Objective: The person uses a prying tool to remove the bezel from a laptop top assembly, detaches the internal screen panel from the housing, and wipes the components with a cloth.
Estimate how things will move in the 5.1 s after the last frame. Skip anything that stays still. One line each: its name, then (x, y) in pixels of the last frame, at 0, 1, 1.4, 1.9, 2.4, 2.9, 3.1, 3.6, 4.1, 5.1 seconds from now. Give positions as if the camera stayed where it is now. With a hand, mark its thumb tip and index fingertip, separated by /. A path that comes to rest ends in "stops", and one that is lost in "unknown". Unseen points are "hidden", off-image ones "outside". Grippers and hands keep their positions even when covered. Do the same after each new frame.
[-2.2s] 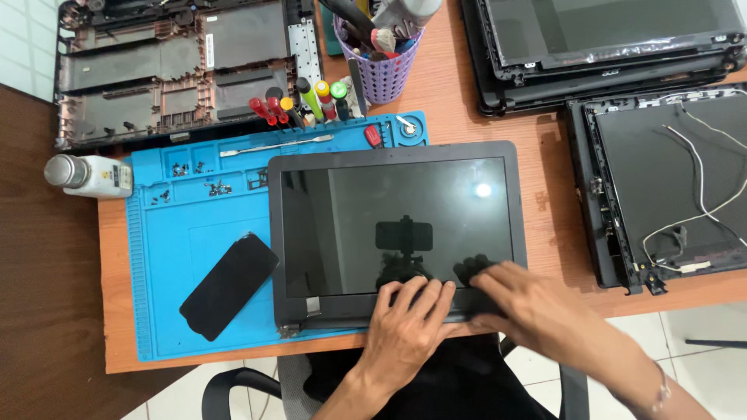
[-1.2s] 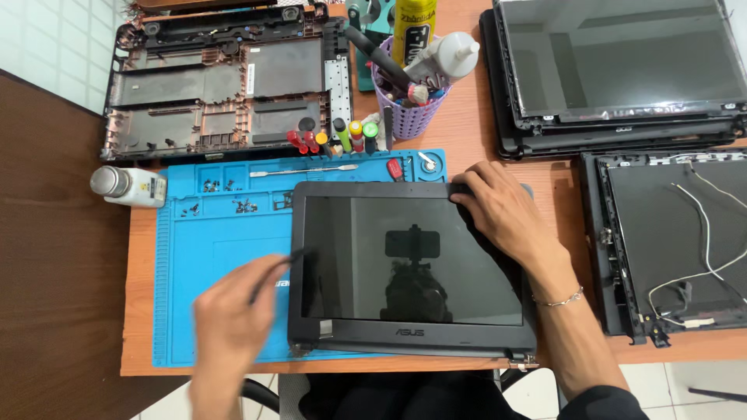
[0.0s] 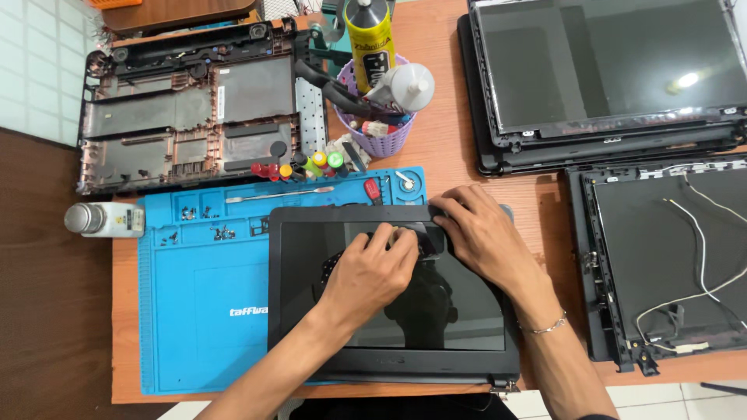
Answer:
thin black prying card with dotted pattern: (368, 259) (377, 259) (381, 258) (369, 255) (376, 255) (380, 256) (369, 253) (360, 254) (361, 252) (338, 258)
left hand: (399, 255)/(399, 245) (409, 259)/(412, 238) (414, 254)/(414, 235) (410, 255)/(413, 229) (416, 250)/(414, 238) (418, 253)/(415, 225) (413, 250)/(410, 220) (402, 249)/(396, 230) (413, 249)/(411, 229) (377, 250)/(374, 235)
right hand: (440, 223)/(435, 202) (463, 215)/(443, 201) (457, 215)/(444, 203) (454, 215)/(445, 205) (452, 213)/(445, 205) (451, 213)/(444, 204) (441, 227)/(440, 205) (435, 226)/(441, 205) stops

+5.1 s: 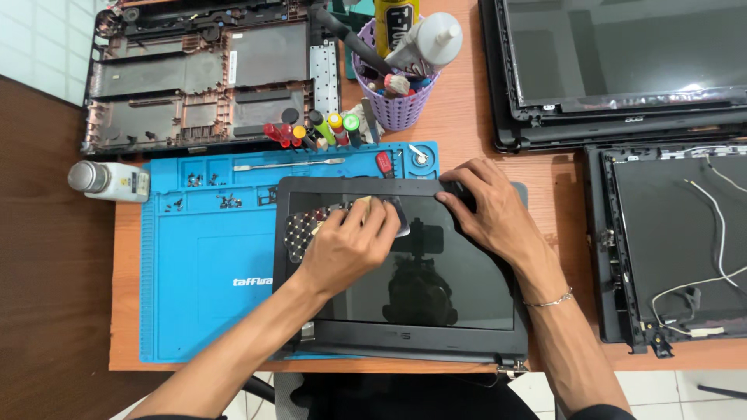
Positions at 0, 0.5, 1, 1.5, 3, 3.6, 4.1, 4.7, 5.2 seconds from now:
thin black prying card with dotted pattern: (342, 228) (346, 228) (347, 228) (340, 226) (327, 222) (314, 232) (296, 228) (307, 219) (309, 219)
left hand: (380, 224)/(378, 208) (392, 242)/(381, 238) (395, 238)/(380, 235) (388, 237)/(379, 225) (357, 229)/(358, 209) (328, 217)/(327, 198) (325, 225)/(324, 208) (336, 224)/(337, 207) (339, 224)/(337, 209)

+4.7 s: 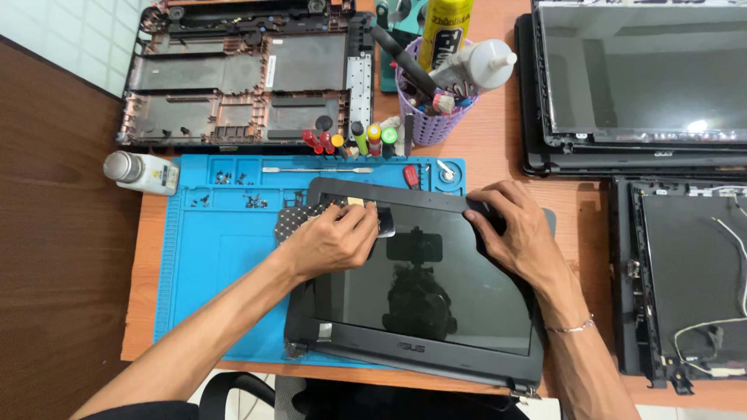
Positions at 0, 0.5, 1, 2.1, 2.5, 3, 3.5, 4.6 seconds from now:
thin black prying card with dotted pattern: (333, 223) (335, 223) (339, 225) (333, 216) (334, 217) (352, 217) (360, 226) (316, 223)
left hand: (360, 230)/(363, 213) (363, 231)/(363, 216) (368, 233)/(365, 221) (359, 227)/(365, 211) (364, 230)/(367, 214) (385, 229)/(391, 212) (392, 234)/(398, 215) (358, 216)/(350, 213)

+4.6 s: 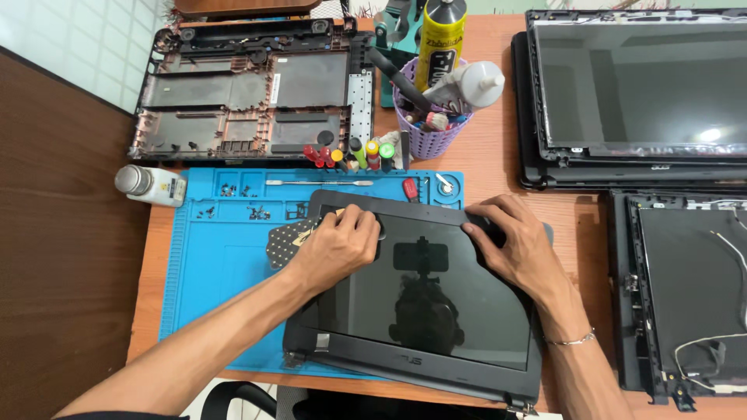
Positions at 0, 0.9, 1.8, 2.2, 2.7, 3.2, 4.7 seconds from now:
thin black prying card with dotted pattern: (320, 238) (319, 241) (312, 244) (304, 242) (305, 250) (297, 243) (264, 242)
left hand: (362, 231)/(353, 228) (347, 247)/(348, 224) (338, 233)/(333, 216) (331, 232)/(326, 212) (327, 230)/(322, 211) (320, 232)/(321, 214) (287, 246)/(293, 217)
right hand: (467, 229)/(472, 212) (381, 221)/(382, 201) (387, 218)/(383, 196) (377, 217)/(380, 197) (372, 219)/(378, 201) (374, 220)/(374, 200) (493, 239)/(503, 219)

